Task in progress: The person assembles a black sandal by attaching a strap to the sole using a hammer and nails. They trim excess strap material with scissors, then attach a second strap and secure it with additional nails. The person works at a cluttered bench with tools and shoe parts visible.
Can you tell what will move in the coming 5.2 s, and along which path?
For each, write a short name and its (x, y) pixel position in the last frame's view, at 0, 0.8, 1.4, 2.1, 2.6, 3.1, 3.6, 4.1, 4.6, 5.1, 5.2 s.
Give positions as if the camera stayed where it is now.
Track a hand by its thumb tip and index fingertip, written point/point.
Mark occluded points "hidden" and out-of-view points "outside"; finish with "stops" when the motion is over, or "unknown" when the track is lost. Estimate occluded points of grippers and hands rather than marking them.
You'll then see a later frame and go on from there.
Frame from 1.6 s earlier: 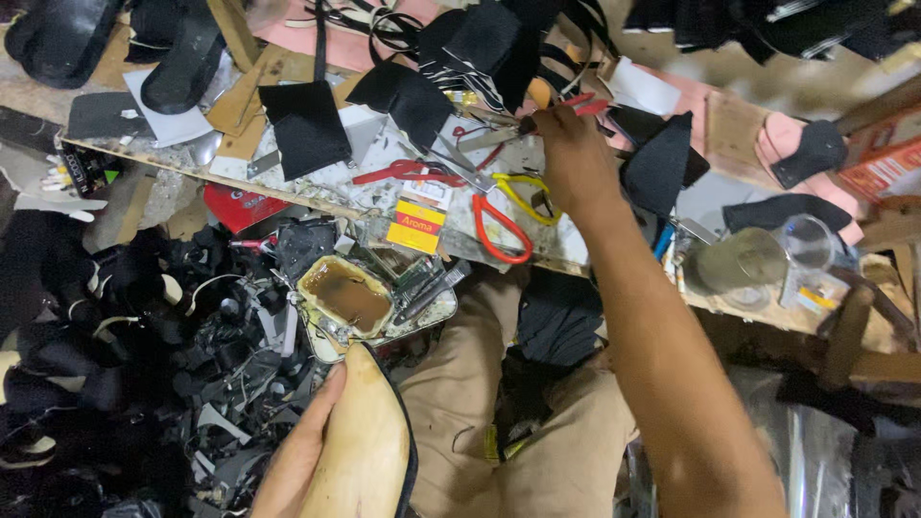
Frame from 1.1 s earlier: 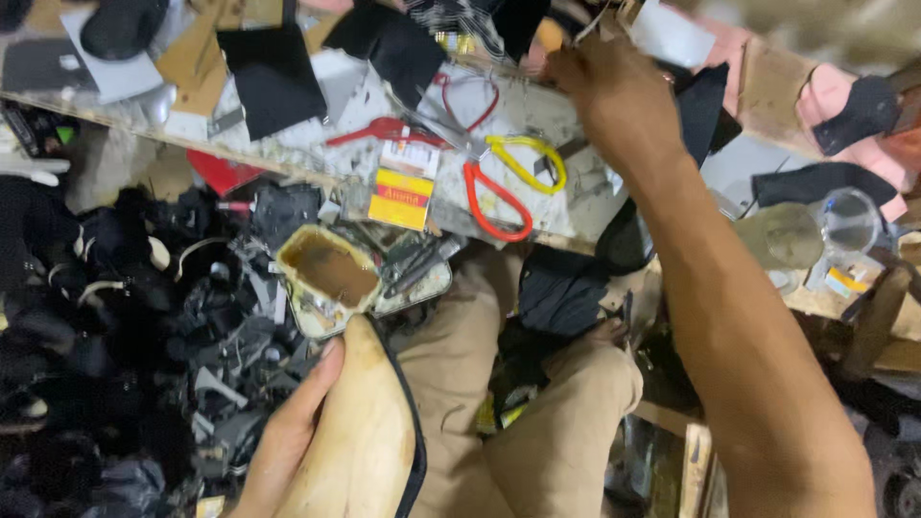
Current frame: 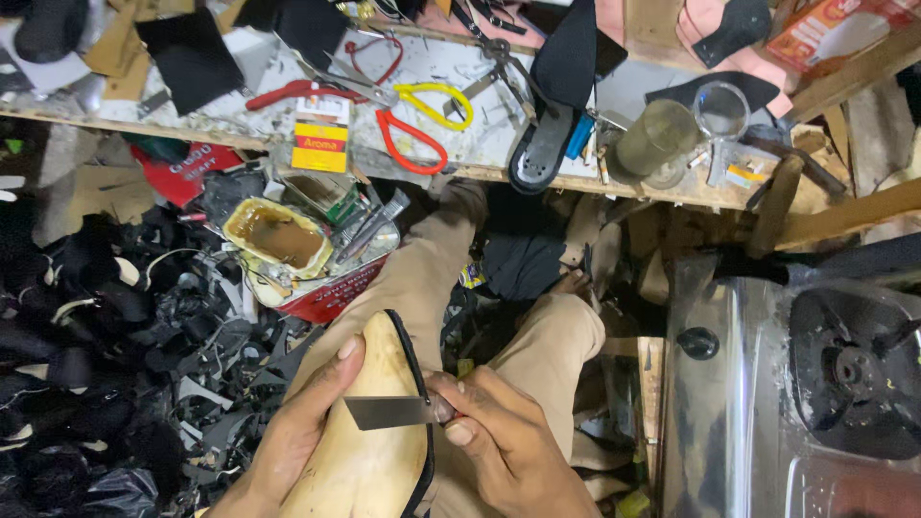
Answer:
wooden shoe last with black insole: (371, 429) (460, 498) (376, 430) (347, 374) (377, 378) (471, 344) (471, 344) (460, 333) (467, 351) stops
red-handled knife: (420, 411) (372, 281) (410, 376) (448, 73) (457, 59) (457, 59) (457, 59) (457, 59) (457, 59) (449, 68) (450, 62)
metal pincers: (504, 65) (504, 65) (504, 65) (504, 65) (504, 65) (504, 65) (504, 65) (504, 65) (504, 65) (520, 49) (523, 46)
left hand: (346, 349)/(399, 359) (412, 456)/(442, 422) (348, 374)/(393, 363) (327, 278)/(363, 278) (365, 270)/(372, 270) (398, 383)/(416, 306) (431, 361)/(441, 292) (407, 340)/(410, 280) (433, 355)/(435, 313) (425, 374)/(431, 309) (429, 372)/(430, 306)
right hand: (450, 419)/(433, 382) (411, 312)/(395, 285) (439, 395)/(427, 351) (460, 100)/(458, 60) (447, 270)/(420, 265) (576, 349)/(568, 330) (488, 416)/(539, 338) (502, 388)/(531, 337) (521, 102)/(515, 81) (501, 61)/(518, 72) (502, 49)/(511, 65)

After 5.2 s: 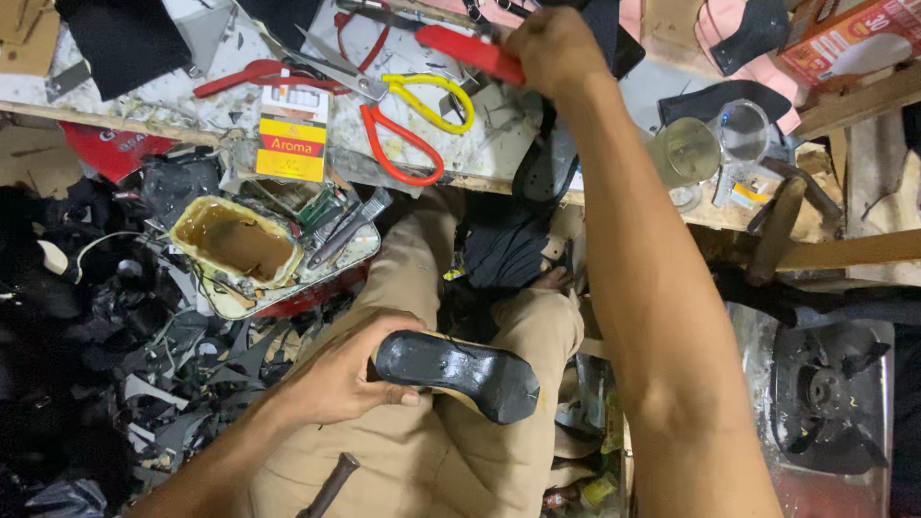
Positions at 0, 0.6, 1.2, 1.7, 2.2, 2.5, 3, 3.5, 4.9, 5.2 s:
wooden shoe last with black insole: (458, 374) (464, 373) (465, 382) (511, 424) (438, 366) (463, 371) (450, 357) (459, 357) (444, 366) (448, 367)
red-handled knife: (443, 42) (475, 45) stops
metal pincers: (532, 28) (557, 15) (524, 395) (540, 426) (478, 372) (479, 145) (491, 19) (533, 73) stops
left hand: (417, 401)/(417, 326) (422, 401)/(421, 330) (441, 410)/(447, 336) (496, 436)/(499, 385) (412, 318)/(419, 310) (405, 317)/(414, 315) (405, 319)/(411, 317) (403, 320)/(409, 319) (425, 388)/(432, 332) (435, 386)/(438, 360)
right hand: (505, 34)/(514, 53) outside/(585, 1) (521, 421)/(520, 378) (555, 456)/(553, 419) (486, 382)/(487, 359) (504, 182)/(507, 157) (514, 46)/(526, 21) (473, 68)/(467, 50) (452, 372)/(449, 363) (441, 376)/(448, 372)

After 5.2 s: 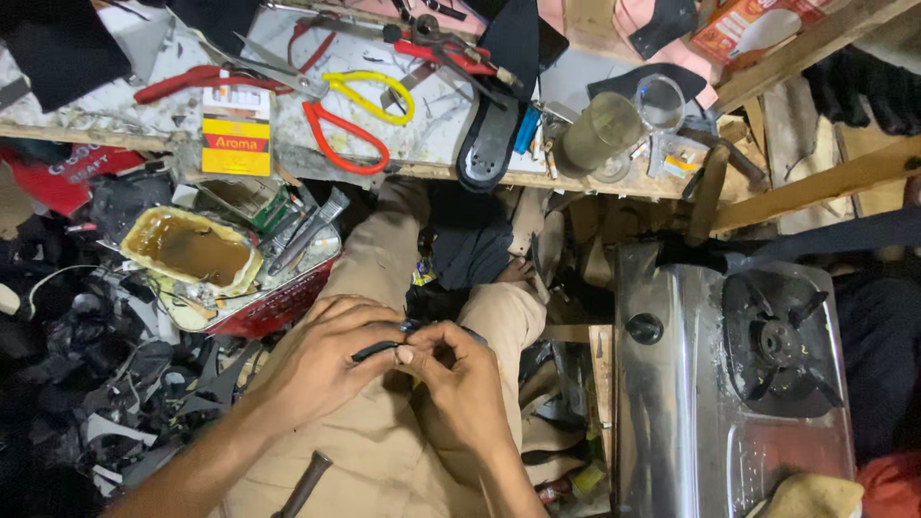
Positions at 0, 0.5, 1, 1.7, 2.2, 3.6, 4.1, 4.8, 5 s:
wooden shoe last with black insole: (410, 340) (412, 348) (424, 349) (431, 347) (431, 348) (427, 340) (428, 344) (435, 338) (431, 317)
cobbler's hammer: (302, 489) (302, 489) (300, 507) (442, 394) (437, 374) (440, 372) (498, 412) outside (283, 504)
left hand: (398, 359)/(399, 335) (384, 350)/(388, 335) (387, 348)/(389, 333) (382, 346)/(388, 338) (386, 342)/(391, 331) (400, 358)/(398, 305) (399, 359)/(395, 304) (443, 390)/(469, 306) (421, 345)/(425, 273)
right hand: (404, 351)/(412, 348) (423, 303)/(426, 303) outside/(321, 501) (438, 424)/(431, 409) (430, 423)/(442, 378) (439, 412)/(431, 393) (483, 427)/(458, 412) outside (411, 491)/(406, 462)

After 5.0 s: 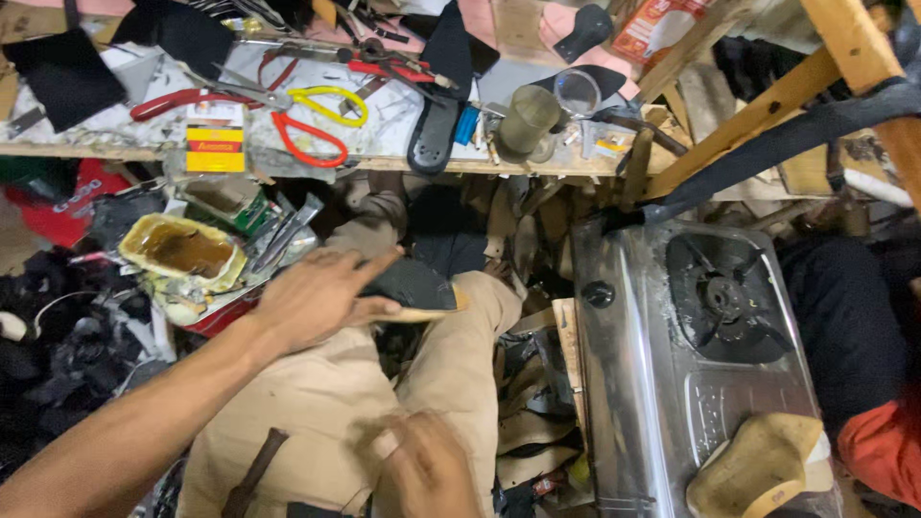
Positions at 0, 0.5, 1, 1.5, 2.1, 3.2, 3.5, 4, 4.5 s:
wooden shoe last with black insole: (396, 289) (344, 415) (365, 391) (386, 324) (370, 325) hidden hidden (389, 331) (389, 331)
black sandal upper with strap: hidden hidden hidden hidden outside outside outside (404, 129) (305, 268)
left hand: (387, 313)/(389, 252) (290, 391)/(353, 370) (303, 365)/(361, 351) (313, 331)/(318, 268) outside outside outside (328, 175)/(364, 175) (285, 262)/(306, 267)
right hand: (384, 441)/(378, 418) (353, 342)/(366, 293) (399, 317)/(397, 302) (472, 325)/(485, 313) (430, 268)/(429, 254) outside (310, 5)/outside (449, 178)/(459, 164) (456, 300)/(437, 259)

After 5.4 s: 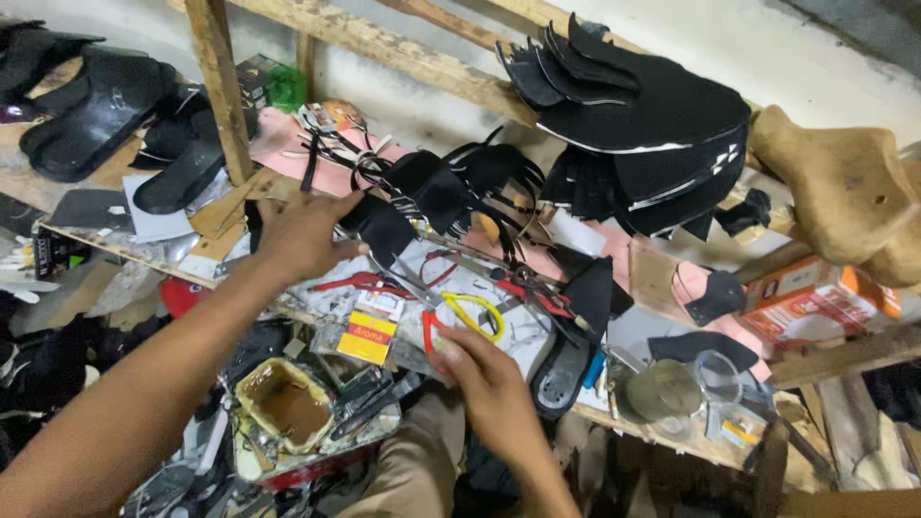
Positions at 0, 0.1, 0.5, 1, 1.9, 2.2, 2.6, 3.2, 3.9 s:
black sandal upper with strap: (259, 227) (258, 222) (275, 239) stops
black sandal upper with strap: (429, 187) (429, 187) (430, 184) (424, 185) (405, 189) (424, 203) (477, 320) outside outside
left hand: (361, 250)/(353, 198) (359, 234)/(359, 205) (370, 203)/(360, 183) (374, 218)/(345, 184) (381, 181)/(378, 136) (399, 189)/(407, 169) (444, 335)/(456, 267) outside/(438, 507) outside
right hand: (453, 354)/(443, 341) (420, 300)/(419, 276) (414, 228)/(409, 189) (402, 238)/(404, 206) (447, 209)/(477, 186) (494, 237)/(491, 251) (541, 312)/(533, 312) outside outside

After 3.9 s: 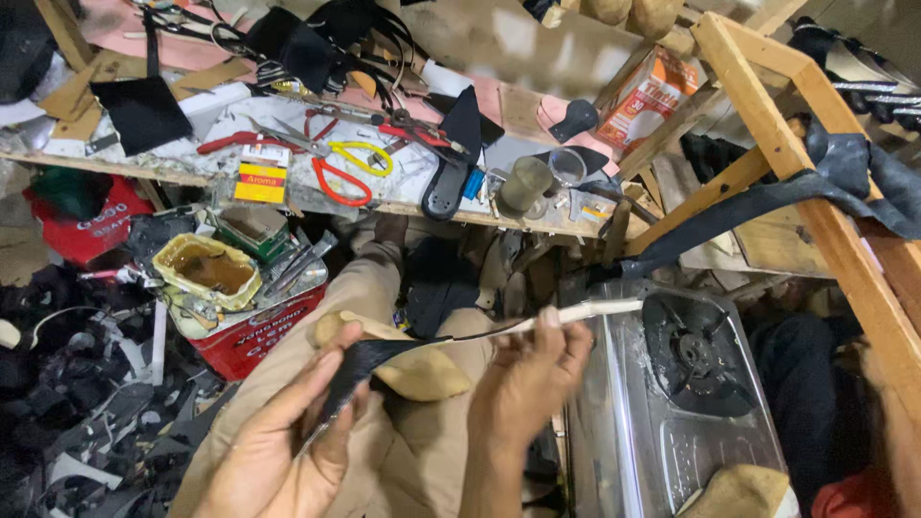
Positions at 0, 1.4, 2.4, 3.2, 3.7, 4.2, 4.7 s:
wooden shoe last with black insole: (403, 368) (403, 368) (403, 368) (388, 339) (389, 334) (394, 336) (420, 374)
black sandal upper with strap: (354, 371) (343, 317) (326, 321) (352, 325) (355, 320) (364, 318) (404, 317)
left hand: (320, 361)/(354, 325) (340, 324)/(340, 281) (308, 321)/(317, 276) (355, 332)/(362, 304) (357, 326)/(367, 303) (358, 321)/(376, 307) (373, 338)/(394, 280)
right hand: (554, 311)/(554, 317) (410, 371)/(415, 356) (389, 377)/(390, 349) (407, 369)/(416, 338) (411, 364)/(428, 326) (401, 364)/(427, 342) (439, 361)/(422, 338)

